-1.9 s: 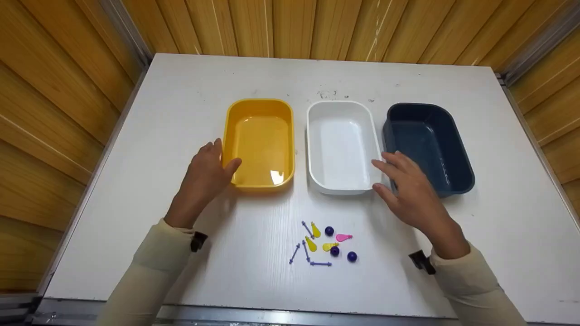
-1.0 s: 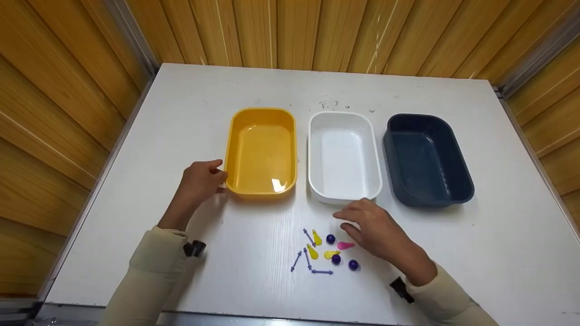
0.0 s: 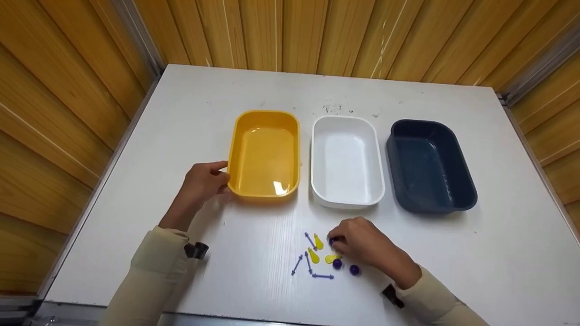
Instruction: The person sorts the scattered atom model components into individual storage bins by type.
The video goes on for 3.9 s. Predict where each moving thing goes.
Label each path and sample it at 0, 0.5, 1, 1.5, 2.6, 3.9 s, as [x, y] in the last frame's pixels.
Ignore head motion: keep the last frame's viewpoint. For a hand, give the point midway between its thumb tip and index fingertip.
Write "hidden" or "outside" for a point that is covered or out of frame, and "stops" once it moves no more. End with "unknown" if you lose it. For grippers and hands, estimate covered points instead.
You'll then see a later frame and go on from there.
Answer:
purple atom ball: [330, 234] [327, 224] [310, 200] [295, 184] [289, 150] [289, 150]

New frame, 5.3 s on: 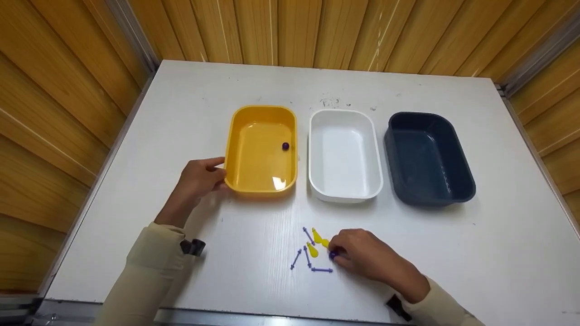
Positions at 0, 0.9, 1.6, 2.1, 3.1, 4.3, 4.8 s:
purple atom ball: [334, 254] [302, 197] [291, 182] [286, 182] [243, 135] stops
right hand: [337, 258] [305, 202] [294, 186] [290, 185] [296, 196] [344, 246] [354, 261]

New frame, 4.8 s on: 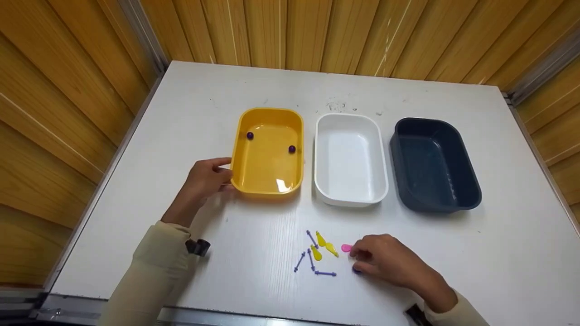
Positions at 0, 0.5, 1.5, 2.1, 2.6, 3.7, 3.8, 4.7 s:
purple atom ball: [356, 268] [356, 267] [352, 257] [342, 240] [323, 211] [297, 181] [294, 181] [255, 185]
right hand: [358, 265] [361, 272] [357, 263] [346, 246] [325, 217] [301, 185] [302, 185] [341, 186]

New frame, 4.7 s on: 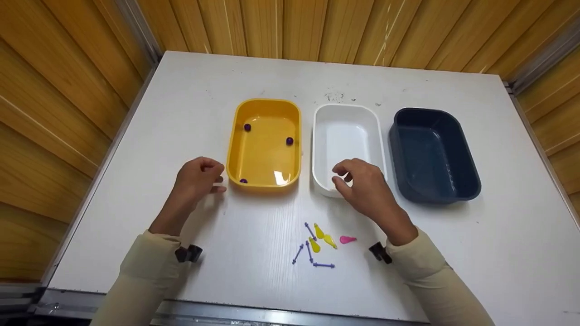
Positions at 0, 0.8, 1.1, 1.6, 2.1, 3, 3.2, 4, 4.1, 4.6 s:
purple bond stick: [297, 254] [297, 254] [297, 254] [296, 249] [297, 251] [311, 211] [315, 197] [328, 184] [329, 177] [334, 146]
right hand: [340, 178] [383, 166] [389, 164] [389, 173] stops

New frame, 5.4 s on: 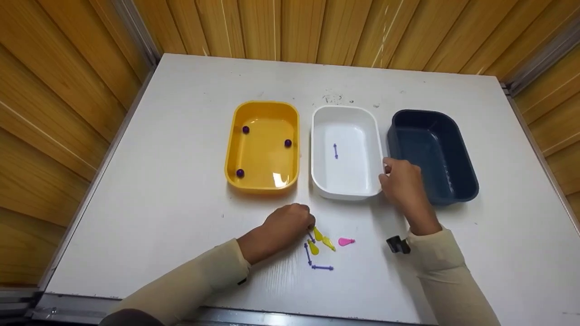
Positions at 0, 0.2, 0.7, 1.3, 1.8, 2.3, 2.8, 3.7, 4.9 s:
purple bond stick: [309, 234] [310, 234] [311, 235] [315, 224] [332, 195] [335, 189] [343, 137] stops
purple bond stick: [308, 254] [308, 254] [308, 254] [308, 254] [308, 254] [308, 254] [308, 254] [308, 255] [317, 239]
left hand: [315, 230] [314, 232] [314, 231] [317, 220] [333, 194] [336, 188] [331, 212] [317, 253] [321, 238]

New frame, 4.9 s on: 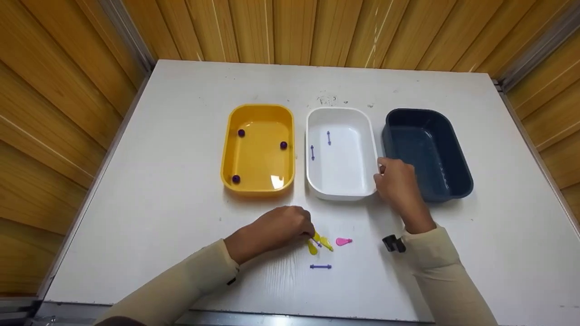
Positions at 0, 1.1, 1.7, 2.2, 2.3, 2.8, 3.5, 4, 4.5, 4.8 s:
purple bond stick: [314, 239] [326, 190] [323, 185] [320, 181] stops
left hand: [318, 238] [330, 191] [331, 191] [327, 202] [326, 208] [321, 242] [320, 267] [322, 271] [324, 270] [324, 267]

